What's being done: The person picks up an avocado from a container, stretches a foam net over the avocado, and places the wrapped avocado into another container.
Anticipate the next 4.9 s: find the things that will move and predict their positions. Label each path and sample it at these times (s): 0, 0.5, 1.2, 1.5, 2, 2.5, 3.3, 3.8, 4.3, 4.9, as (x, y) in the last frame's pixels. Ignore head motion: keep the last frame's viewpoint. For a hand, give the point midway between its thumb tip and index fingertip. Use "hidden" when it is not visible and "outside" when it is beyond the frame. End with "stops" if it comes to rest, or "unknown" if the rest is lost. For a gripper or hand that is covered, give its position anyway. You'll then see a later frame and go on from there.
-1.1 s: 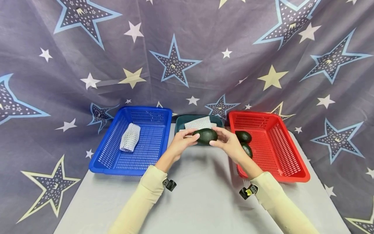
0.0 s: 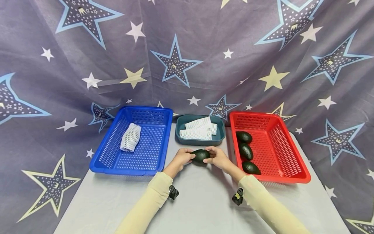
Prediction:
white foam net sleeve: (196, 134) (196, 134) (196, 134) (196, 134) (192, 134) (192, 129) (204, 119) (207, 126) (207, 125) (210, 135)
left hand: (190, 153) (189, 153) (190, 152) (190, 153) (189, 153) (190, 153) (194, 129) (198, 134) (193, 130) (200, 136)
right hand: (200, 154) (199, 154) (198, 139) (197, 129) (194, 132) (196, 125) (204, 126) (205, 134) (206, 131) (203, 137)

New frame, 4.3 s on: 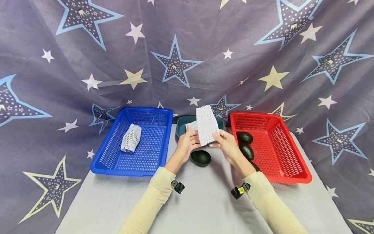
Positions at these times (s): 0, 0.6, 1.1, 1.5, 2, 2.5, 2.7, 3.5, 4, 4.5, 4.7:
white foam net sleeve: (207, 125) (210, 136) (208, 139) (208, 141) (211, 149) (212, 153) (212, 154) (206, 155) (201, 152) stops
left hand: (193, 130) (200, 137) (199, 141) (199, 141) (198, 146) (197, 149) (196, 149) (190, 149) (186, 149) stops
right hand: (206, 132) (203, 138) (204, 139) (208, 140) (211, 152) (210, 156) (210, 156) (204, 159) (203, 155) (206, 150) (205, 151)

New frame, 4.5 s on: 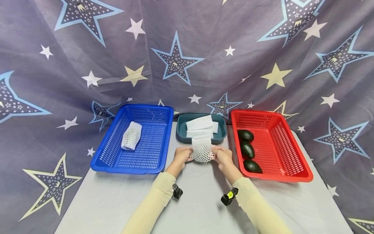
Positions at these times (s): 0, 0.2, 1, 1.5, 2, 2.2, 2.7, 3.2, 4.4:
dark green avocado: (202, 153) (202, 154) (200, 155) (199, 155) (200, 154) (200, 153) (200, 148) (201, 140) (203, 137)
white foam net sleeve: (202, 150) (202, 150) (200, 151) (200, 151) (200, 150) (200, 149) (200, 146) (201, 138) (203, 135)
left hand: (188, 149) (188, 150) (188, 152) (186, 152) (187, 147) (188, 148) (190, 146) (191, 141) (194, 139)
right hand: (207, 148) (205, 149) (203, 153) (203, 151) (202, 149) (200, 150) (199, 148) (201, 142) (203, 140)

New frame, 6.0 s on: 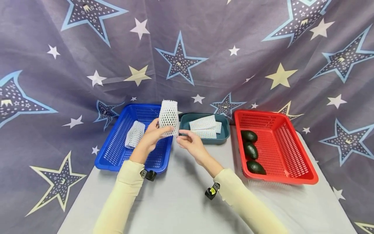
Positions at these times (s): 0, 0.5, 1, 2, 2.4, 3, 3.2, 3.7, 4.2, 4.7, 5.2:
dark green avocado: (169, 120) (159, 119) (156, 122) (162, 128) stops
white foam net sleeve: (169, 118) (159, 117) (156, 121) (162, 127) stops
left hand: (165, 123) (155, 122) (156, 127) (158, 132) (157, 131) (155, 132) (156, 132) (156, 132) (154, 130) stops
right hand: (173, 135) (166, 144) (163, 149) stops

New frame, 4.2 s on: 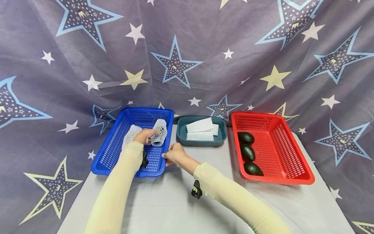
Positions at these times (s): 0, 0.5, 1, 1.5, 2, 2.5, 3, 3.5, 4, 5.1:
dark green avocado: (246, 138) (246, 138) (246, 138) (246, 138) (246, 138) (246, 138) (245, 139) (245, 137) (246, 132) (247, 123)
left hand: (151, 134) (150, 133) (151, 131) (151, 129) (160, 123) (179, 121) (201, 127) (214, 133) (218, 137) (234, 150)
right hand: (161, 153) (161, 153) (161, 154) (177, 122) (220, 110) (237, 121) (238, 130) (239, 135) (241, 131) (241, 124)

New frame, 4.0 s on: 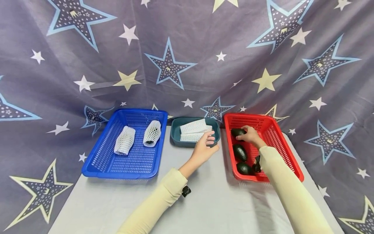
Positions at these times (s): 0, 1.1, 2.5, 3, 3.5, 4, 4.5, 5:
dark green avocado: (238, 133) (239, 124) (222, 134) (208, 136) (204, 138) (199, 147) (197, 154) (196, 156)
left hand: (212, 138) (227, 151) (208, 126) (198, 132) (192, 135) (189, 143) (188, 151) (186, 153)
right hand: (234, 132) (234, 124) (217, 133) (206, 135) (203, 136) (199, 145) (197, 152) (195, 154)

